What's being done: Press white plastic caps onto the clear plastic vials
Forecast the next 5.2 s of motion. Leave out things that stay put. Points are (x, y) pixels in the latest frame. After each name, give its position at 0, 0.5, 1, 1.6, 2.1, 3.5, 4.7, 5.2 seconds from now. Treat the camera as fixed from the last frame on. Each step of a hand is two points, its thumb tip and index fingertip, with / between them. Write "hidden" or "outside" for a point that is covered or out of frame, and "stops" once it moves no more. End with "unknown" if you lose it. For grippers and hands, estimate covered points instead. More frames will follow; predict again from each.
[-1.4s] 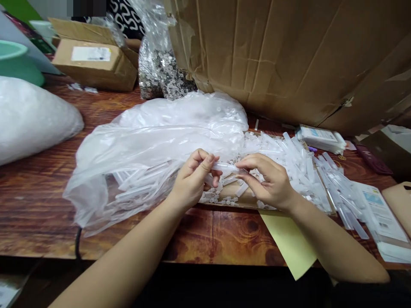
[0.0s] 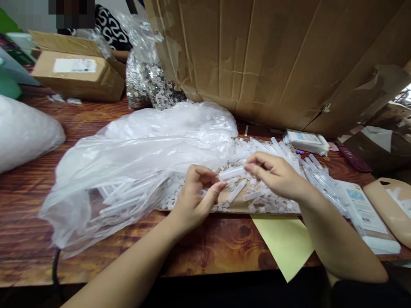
clear plastic vial: (232, 173) (261, 153) hidden hidden hidden hidden hidden hidden
clear plastic vial: hidden (188, 177) (142, 212) (156, 229) (171, 228) (163, 237) (170, 239) (181, 250)
clear plastic vial: hidden (207, 185) (167, 226) (179, 229) (179, 236) (173, 236) hidden (173, 230)
left hand: (223, 184)/(211, 179) (195, 186)/(193, 168) (142, 207)/(156, 184) (154, 216)/(176, 203) (161, 225)/(159, 236) (156, 226)/(149, 242) (161, 231)/(153, 246) (170, 246)/(153, 271)
right hand: (245, 166)/(248, 171) (254, 156)/(253, 151) (209, 189)/(209, 193) (210, 192)/(212, 196) (182, 224)/(187, 220) (207, 185)/(207, 182) (165, 243)/(185, 238) (171, 249)/(194, 251)

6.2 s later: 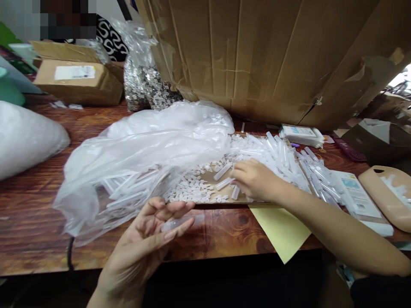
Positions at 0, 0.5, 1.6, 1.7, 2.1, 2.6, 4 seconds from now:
clear plastic vial: (183, 223) (172, 233) (197, 226) (196, 225) (196, 229) hidden (212, 187)
left hand: (176, 231)/(162, 207) (171, 228)/(162, 211) (206, 224)/(209, 229) (204, 222)/(208, 227) (205, 221)/(205, 229) unknown
right hand: (232, 180)/(232, 179) (210, 188)/(208, 191) (197, 226)/(197, 233) (197, 223)/(202, 232) (196, 222)/(199, 225) (218, 172)/(214, 173) (219, 182)/(225, 187)

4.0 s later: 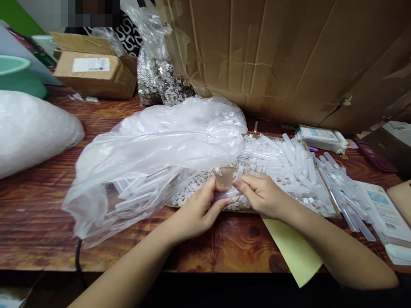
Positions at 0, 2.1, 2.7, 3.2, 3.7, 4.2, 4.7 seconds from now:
clear plastic vial: hidden hidden (182, 182) (224, 201) (212, 229) (194, 232) (184, 224)
clear plastic vial: hidden hidden hidden (211, 205) (204, 244) (181, 230) (162, 223)
left hand: (227, 198)/(221, 196) (166, 169)/(159, 168) (181, 188)/(188, 182) (224, 208)/(230, 205) (212, 232)/(225, 223) (205, 233)/(197, 229) (178, 224)/(180, 226)
right hand: (235, 191)/(240, 196) (222, 184)/(216, 186) (222, 183)/(217, 183) (235, 196)/(235, 200) (225, 223)/(224, 233) (222, 172)/(221, 171) (219, 190)/(218, 188)

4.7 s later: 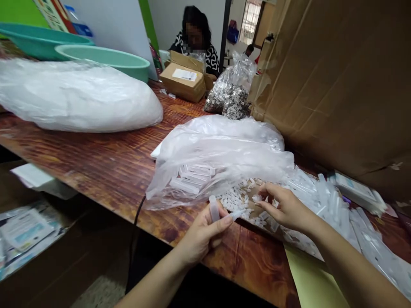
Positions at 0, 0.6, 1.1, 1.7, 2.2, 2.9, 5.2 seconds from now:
clear plastic vial: (230, 218) (235, 217) (235, 226) (236, 234) (241, 239) (297, 211) hidden
clear plastic vial: (214, 210) (218, 210) (220, 215) (221, 222) (228, 238) (237, 202) (246, 234)
left hand: (232, 216)/(221, 220) (240, 218)/(225, 218) (241, 228)/(227, 225) (243, 244)/(229, 233) (246, 243)/(234, 243) (239, 207)/(244, 199) (243, 243)/(249, 234)
right hand: (258, 201)/(257, 199) (262, 203)/(256, 200) (249, 225)/(245, 221) (247, 234)/(247, 236) (247, 229)/(250, 237) (305, 202)/(306, 207) unknown

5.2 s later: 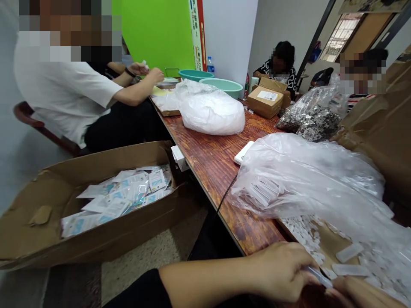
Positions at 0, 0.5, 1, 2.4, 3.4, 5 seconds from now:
clear plastic vial: (319, 276) (315, 247) (313, 243) (313, 256) (337, 268) hidden
left hand: (316, 284)/(322, 278) (315, 252)/(317, 252) (322, 251)/(318, 248) (317, 258)/(304, 253) (325, 263)/(323, 263) (284, 192)/(280, 186)

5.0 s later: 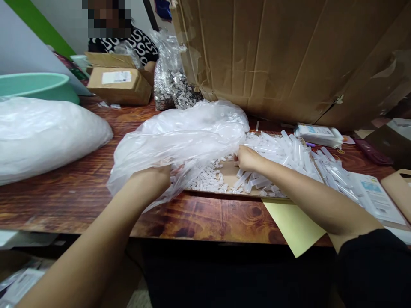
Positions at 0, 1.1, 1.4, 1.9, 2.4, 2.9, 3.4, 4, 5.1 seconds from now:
clear plastic vial: hidden (244, 186) (243, 199) (239, 206) (230, 198) (224, 197) (230, 200) (231, 202) (246, 193)
pair of clear plastic vials: hidden (226, 192) (229, 207) (227, 216) (216, 202) (209, 202) (214, 207) (214, 211) (230, 220)
left hand: (174, 172)/(175, 168) (238, 193)/(239, 190) (236, 204)/(241, 201) (232, 214)/(239, 211) (229, 201)/(228, 200) (222, 202)/(223, 200) (228, 206)/(228, 204) (228, 208)/(227, 208) (232, 207)/(232, 201)
right hand: (238, 164)/(236, 165) (252, 183)/(250, 190) (250, 192)/(253, 201) (244, 203)/(253, 210) (236, 161)/(236, 165) (232, 176)/(229, 175) (236, 195)/(232, 197) (232, 201)/(235, 201) (237, 196)/(251, 198)

